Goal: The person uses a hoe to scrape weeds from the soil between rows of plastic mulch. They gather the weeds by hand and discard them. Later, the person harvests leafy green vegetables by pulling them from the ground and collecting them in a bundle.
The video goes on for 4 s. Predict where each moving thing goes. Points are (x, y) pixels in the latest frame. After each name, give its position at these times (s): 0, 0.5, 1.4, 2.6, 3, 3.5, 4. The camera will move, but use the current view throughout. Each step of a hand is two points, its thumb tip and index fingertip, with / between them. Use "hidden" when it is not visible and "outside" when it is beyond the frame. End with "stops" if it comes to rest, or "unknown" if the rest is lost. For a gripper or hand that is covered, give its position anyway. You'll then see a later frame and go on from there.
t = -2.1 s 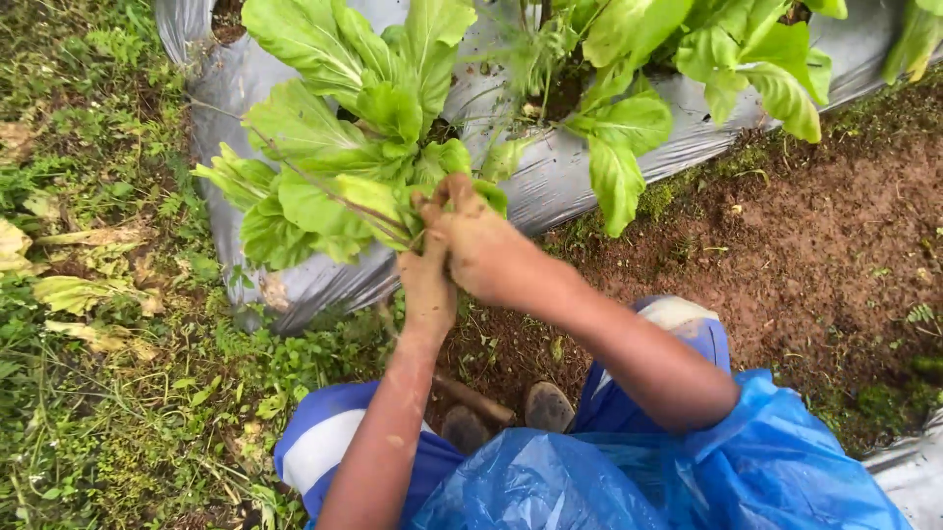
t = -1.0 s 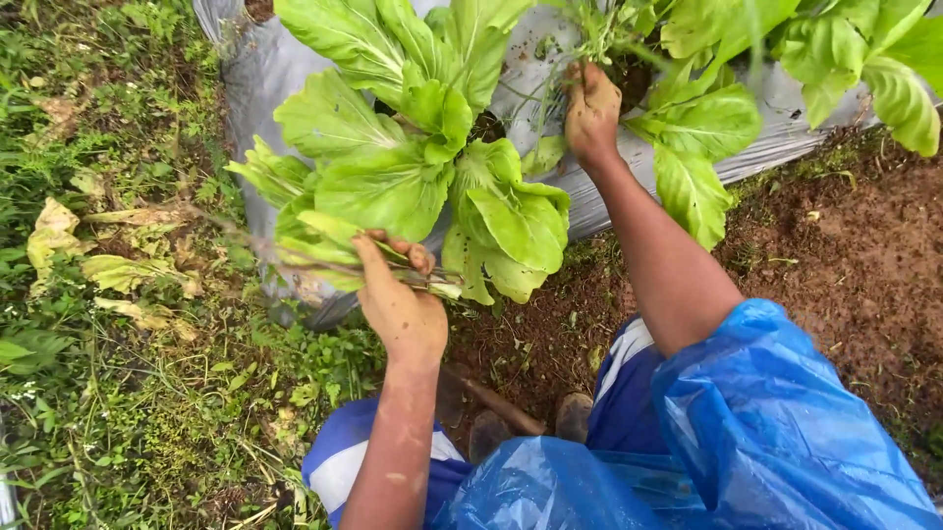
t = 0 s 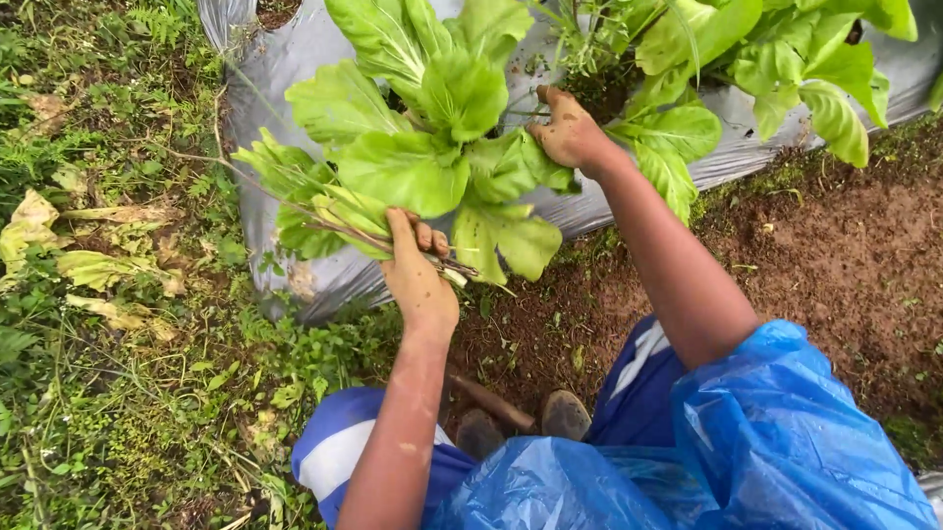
bundle of green weeds: (376, 231) (386, 214) (382, 224) (405, 211) (340, 244) (361, 233) (379, 226)
left hand: (392, 213)/(415, 226) (411, 202)/(435, 215) (415, 213)/(436, 222) (446, 212)/(442, 202) (372, 219)/(382, 221) (386, 218)/(412, 223) (397, 209)/(416, 215)
right hand: (528, 126)/(540, 90) (535, 79)/(568, 67) (533, 66)/(592, 41) (492, 162)/(495, 173) (574, 112)/(559, 107) (599, 93)/(629, 76) (608, 76)/(612, 72)

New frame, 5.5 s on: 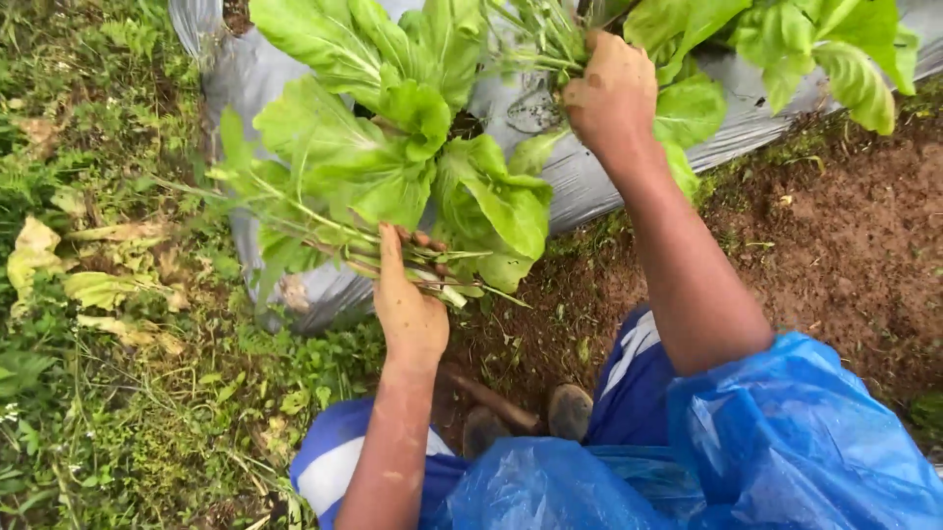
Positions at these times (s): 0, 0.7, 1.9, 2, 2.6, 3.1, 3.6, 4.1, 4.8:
bundle of green weeds: (354, 247) (302, 293) (306, 299) (302, 300) (313, 285) (320, 280) (325, 260) (296, 299) (288, 302)
left hand: (386, 235)/(410, 244) (324, 249)/(349, 243) (325, 260)/(349, 265) (324, 260)/(347, 264) (330, 243)/(357, 249) (337, 240)/(366, 242) (424, 212)/(398, 209) (334, 253)/(358, 250) (334, 260)/(354, 260)
right hand: (589, 106)/(577, 90) (556, 86)/(570, 67) (561, 89)/(576, 81) (562, 106)/(579, 66) (561, 121)/(574, 72) (560, 118)/(566, 92) (428, 231)/(395, 242) (579, 97)/(596, 80) (627, 89)/(606, 59)

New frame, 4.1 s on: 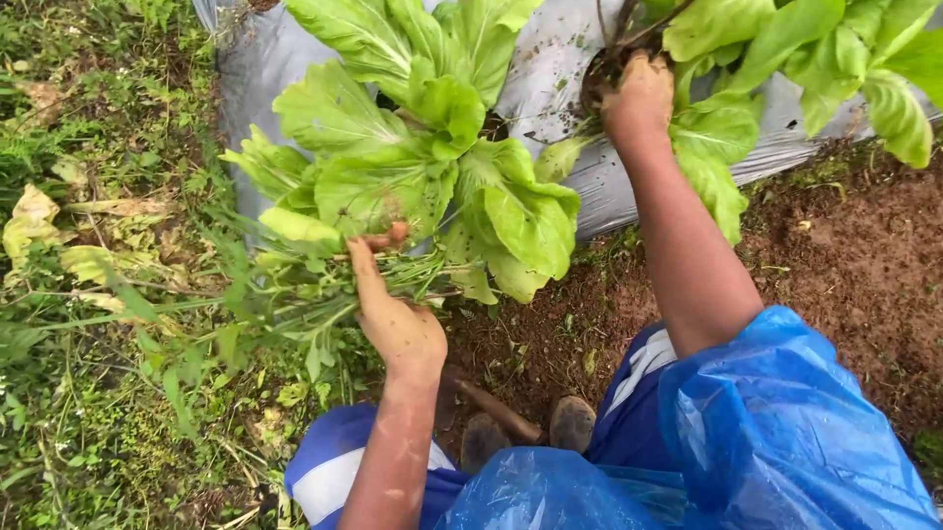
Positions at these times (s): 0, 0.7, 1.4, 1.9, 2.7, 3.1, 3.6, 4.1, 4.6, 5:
bundle of green weeds: (312, 294) (303, 297) (330, 266) (292, 310) (311, 269) (315, 325) (304, 370) (292, 392) (317, 367) (118, 425)
left hand: (354, 248)/(378, 246) (352, 255)/(373, 256) (401, 249)/(421, 247) (350, 251)/(391, 258) (354, 222)/(362, 259) (355, 291)/(353, 311) (349, 324)/(351, 347) (339, 337)/(337, 335) (428, 372)/(371, 315) (167, 355)/(223, 367)
right hand: (607, 96)/(626, 78) (659, 90)/(639, 57) (516, 162)/(500, 156) (506, 278)/(488, 276) (624, 124)/(624, 128) (644, 115)/(629, 111) (633, 119)/(620, 124) (686, 79)/(675, 95) (425, 360)/(412, 360) (436, 370)/(450, 336)

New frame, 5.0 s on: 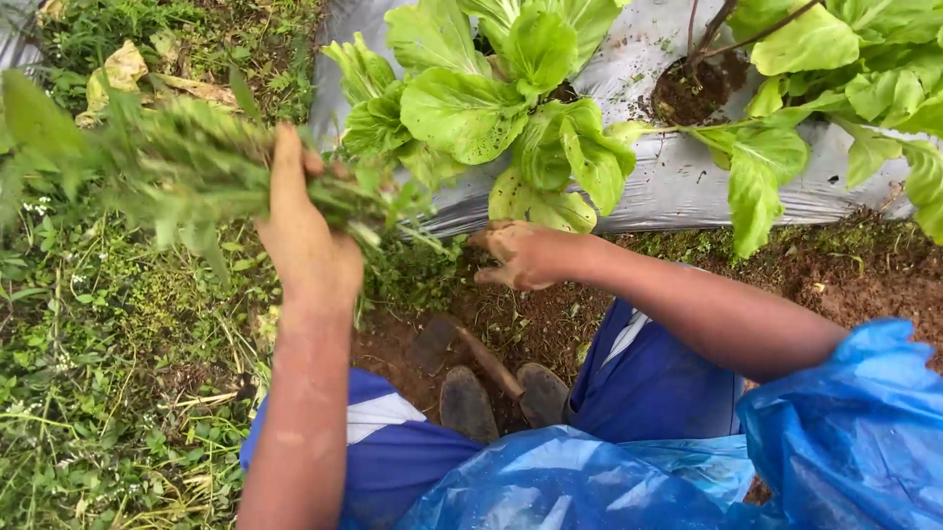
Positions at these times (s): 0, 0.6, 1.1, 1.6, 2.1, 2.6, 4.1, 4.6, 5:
bundle of green weeds: (228, 169) (192, 158) (188, 166) (191, 168) (197, 169) (203, 166) (245, 156) (228, 165) (193, 169)
left hand: (283, 129)/(317, 164) (268, 133)/(281, 165) (268, 140)/(283, 171) (268, 145)/(279, 176) (269, 147)/(279, 178) (279, 147)/(292, 170) (313, 129)/(309, 164) (302, 126)/(325, 153) (251, 127)/(276, 157)
right hand: (467, 267)/(483, 250) (518, 115)/(493, 80) (501, 121)/(509, 135) (508, 114)/(518, 123) (527, 104)/(528, 111) (529, 102)/(516, 109) (443, 57)/(440, 33) (394, 143)/(369, 126) (492, 133)/(492, 96)

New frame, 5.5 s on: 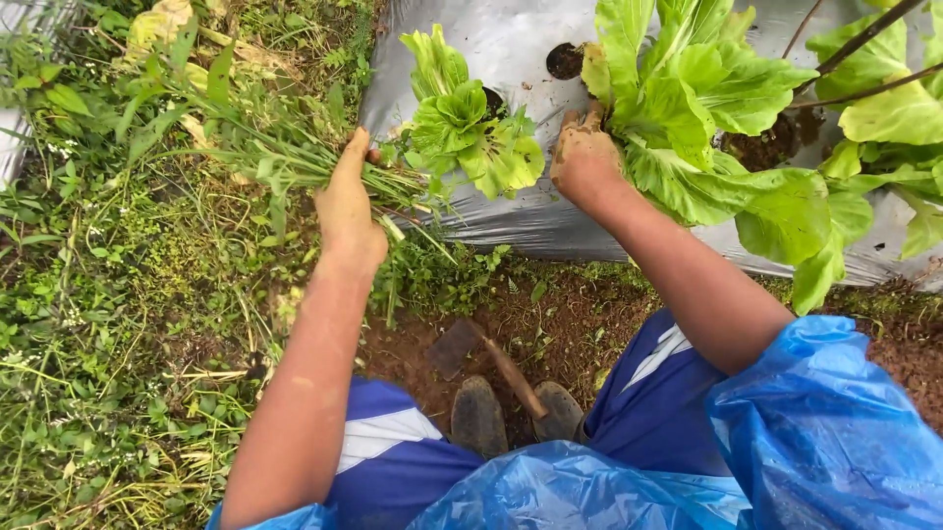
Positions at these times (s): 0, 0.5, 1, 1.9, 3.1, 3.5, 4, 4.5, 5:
bundle of green weeds: (287, 150) (289, 154) (305, 144) (316, 153) (244, 145) (242, 146) (253, 148) stops
left hand: (373, 129)/(341, 178) (375, 137)/(359, 162) (393, 129)/(346, 178) (405, 134)/(366, 177) (315, 113)/(317, 153) (319, 113)/(305, 165) (329, 121)/(332, 153) (332, 119)/(321, 164) (334, 127)/(330, 162)
right hand: (570, 160)/(565, 158) (584, 151)/(594, 106) (547, 122)/(553, 67) (588, 153)/(607, 128) (456, 158)/(444, 132) (459, 156)/(466, 135) (451, 149)/(439, 131) (440, 151)/(445, 134) (455, 167)/(458, 154)

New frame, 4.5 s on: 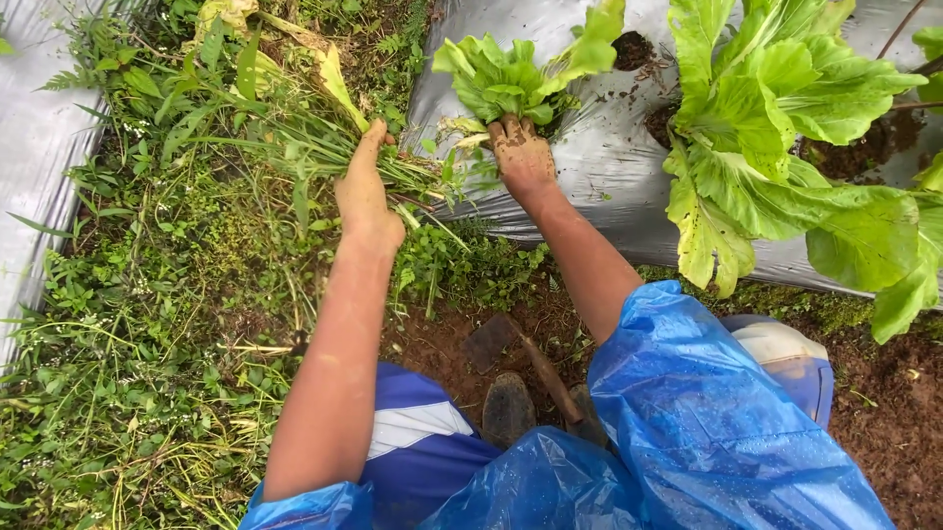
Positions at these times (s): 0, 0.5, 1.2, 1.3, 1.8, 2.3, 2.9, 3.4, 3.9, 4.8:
bundle of green weeds: (312, 141) (314, 141) (320, 135) (314, 133) (308, 137) (373, 115) (339, 121) stops
small green weed sprig: (588, 50) (588, 50) (588, 50) (588, 50) (588, 50) (588, 50) (588, 50) (588, 50) (614, 47) (624, 103)
left hand: (389, 110)/(374, 155) (390, 118)/(383, 153) (393, 110)/(361, 164) (385, 108)/(357, 161) (377, 117)/(344, 172) (436, 116)/(367, 145) (408, 131)/(349, 162) (422, 129)/(355, 163) (418, 130)/(348, 160) (419, 134)/(360, 164)
right hand: (490, 143)/(495, 126) (503, 160)/(507, 147) (472, 186)/(463, 195) (444, 199)/(442, 195) (476, 176)/(470, 163) (425, 148)/(420, 136) (551, 141)/(570, 135) (556, 122)/(558, 106) (566, 122)/(555, 120) (575, 147)/(581, 140)

